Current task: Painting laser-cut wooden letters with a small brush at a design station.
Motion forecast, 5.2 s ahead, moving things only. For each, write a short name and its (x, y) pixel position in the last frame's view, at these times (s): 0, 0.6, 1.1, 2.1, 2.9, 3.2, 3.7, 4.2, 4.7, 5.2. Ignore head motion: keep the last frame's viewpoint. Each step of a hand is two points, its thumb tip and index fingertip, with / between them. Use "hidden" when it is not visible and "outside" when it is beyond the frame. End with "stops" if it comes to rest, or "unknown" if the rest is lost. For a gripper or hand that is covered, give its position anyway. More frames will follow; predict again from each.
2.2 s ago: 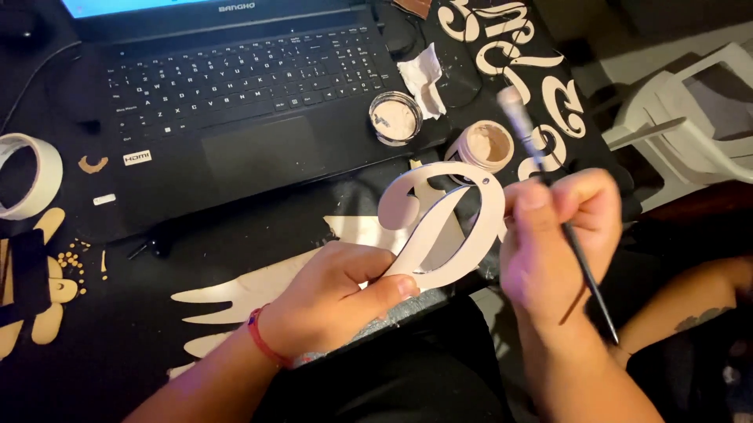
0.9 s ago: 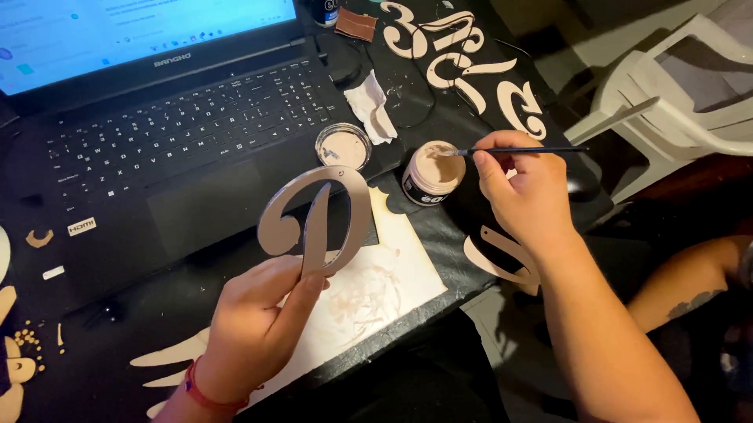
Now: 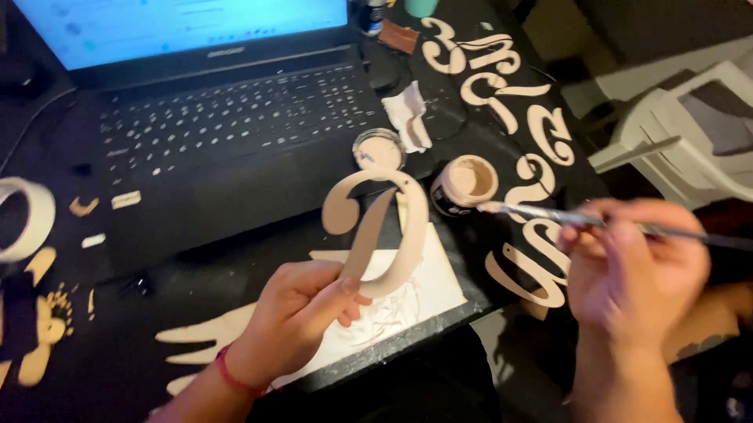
wooden script letter D: (372, 228) (382, 233) (383, 236) (391, 254) (387, 247) (387, 247) (390, 252) stops
small black-handled paintbrush: (624, 227) (540, 320) (564, 332) (601, 324) (532, 388) (522, 374) (599, 358) (599, 331) (570, 382) (508, 396)
left hand: (354, 280)/(365, 312) (355, 287)/(356, 322) (353, 293)/(350, 323) (361, 310)/(362, 328) (357, 300)/(363, 324) (359, 303)/(360, 323) (359, 304)/(358, 331) (359, 310)/(360, 334) (357, 303)/(361, 327) (356, 305)/(358, 327)
right hand: (612, 220)/(620, 219) (519, 308)/(523, 295) (534, 331)/(533, 315) (540, 306)/(535, 288) (523, 410)/(517, 385) (533, 407)/(505, 373) (587, 374)/(583, 363) (602, 342)/(601, 321) (576, 415)/(575, 390) outside/(501, 403)

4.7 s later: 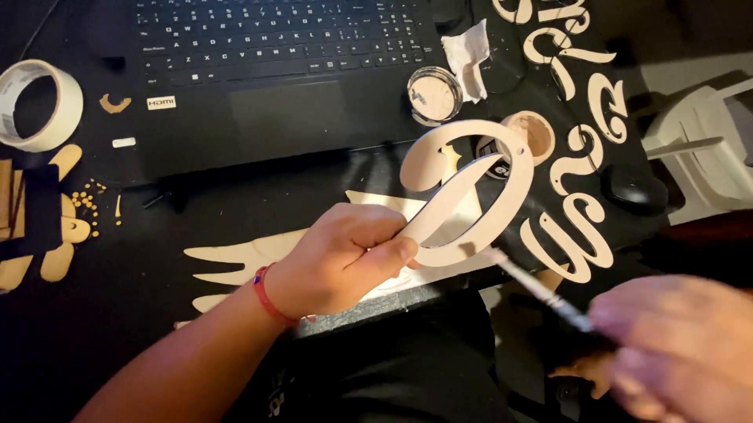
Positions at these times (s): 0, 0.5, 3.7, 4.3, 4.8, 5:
wooden script letter D: (456, 190) (456, 191) (474, 228) (644, 247) outside outside
small black-handled paintbrush: (618, 347) (560, 350) (671, 319) (752, 325) outside outside
left hand: (411, 240)/(407, 267) (411, 241)/(403, 266) (422, 209)/(442, 190) (513, 232)/(541, 223) (635, 334)/(738, 259) (671, 301)/(699, 227)
right hand: (618, 377)/(623, 354) (550, 377)/(551, 355) (730, 364)/(690, 326) (670, 312)/(740, 307) outside outside

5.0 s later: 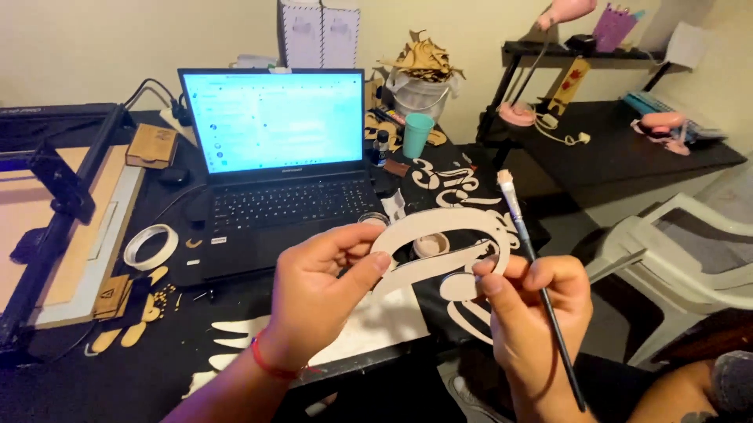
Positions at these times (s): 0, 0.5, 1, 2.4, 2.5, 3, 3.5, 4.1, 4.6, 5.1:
wooden script letter D: (438, 263) (442, 283) (445, 279) (506, 292) (454, 296) (361, 313) stops
small black-handled paintbrush: (541, 288) (542, 303) (650, 354) (641, 326) (634, 326) (498, 237) (472, 240) (498, 233) (468, 285) (490, 238)
left hand: (384, 258)/(382, 232) (392, 283)/(398, 271) (412, 284)/(411, 280) (467, 304)/(471, 289) (414, 303)/(411, 315) (343, 303)/(351, 292) (333, 352)/(342, 291) (330, 366)/(347, 300) (332, 356)/(330, 321) (330, 354)/(336, 318)
right hand: (488, 280)/(533, 283) (495, 297)/(532, 303) (622, 343)/(638, 343) (602, 316)/(635, 323) (621, 319)/(620, 310) (480, 237)/(478, 237) (457, 240)/(456, 238) (485, 230)/(483, 233) (469, 286)/(476, 280) (470, 238)/(469, 236)

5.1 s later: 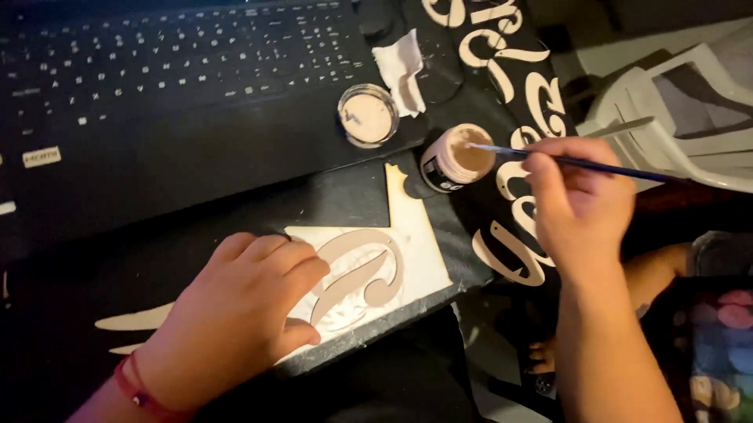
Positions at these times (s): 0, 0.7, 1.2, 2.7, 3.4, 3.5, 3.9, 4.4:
small black-handled paintbrush: (579, 163) (586, 154) (483, 259) (467, 215) (475, 216) (481, 221) (495, 227) (498, 252)
left hand: (312, 340)/(315, 286) (310, 345)/(310, 287) (317, 328)/(300, 301) (313, 327)/(306, 295) (313, 326)/(302, 301) stops
right hand: (538, 155)/(537, 153) (572, 142)/(577, 149) (464, 255)/(476, 255) (432, 216)/(445, 222) (429, 221)/(440, 223) (437, 226)/(449, 230) (473, 224)/(482, 230) (461, 250)/(468, 251)

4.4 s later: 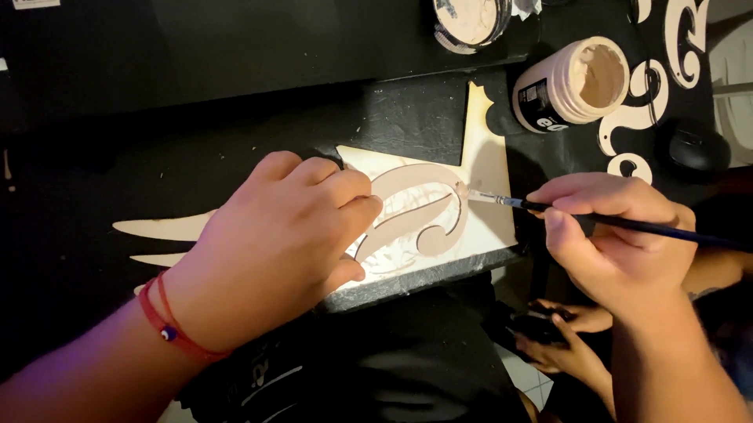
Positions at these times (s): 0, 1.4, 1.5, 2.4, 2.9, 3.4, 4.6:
small black-handled paintbrush: (606, 219) (571, 184) (559, 185) outside (709, 104) (705, 92) outside
left hand: (351, 268)/(348, 240) (354, 267)/(352, 231) (355, 269)/(352, 231) (360, 280)/(360, 233) (343, 273)/(365, 215) stops
right hand: (552, 208)/(561, 211) (516, 168)/(525, 182) (493, 174)/(503, 179) outside (663, 87)/(670, 79) (664, 76)/(666, 78) (727, 65)/(720, 76)

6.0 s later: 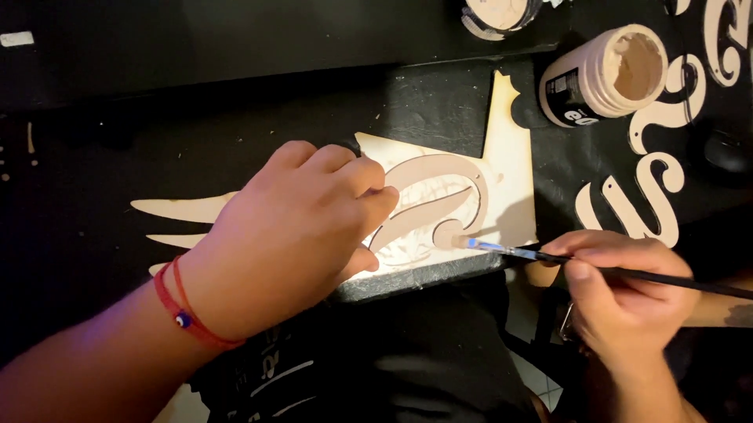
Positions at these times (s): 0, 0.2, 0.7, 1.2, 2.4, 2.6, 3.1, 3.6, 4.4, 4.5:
small black-handled paintbrush: (606, 269) (601, 268) (601, 270) (595, 278) (609, 282) (608, 287) (610, 285) (612, 291) (579, 297) (585, 288)
right hand: (572, 259)/(582, 259) (556, 256)/(565, 259) (561, 256)/(574, 259) (551, 263)/(560, 268) (567, 263)/(582, 268) (549, 270)/(562, 270) (566, 265)/(580, 269) (570, 279)/(584, 279) (543, 293)/(555, 288) (549, 282)/(566, 283)

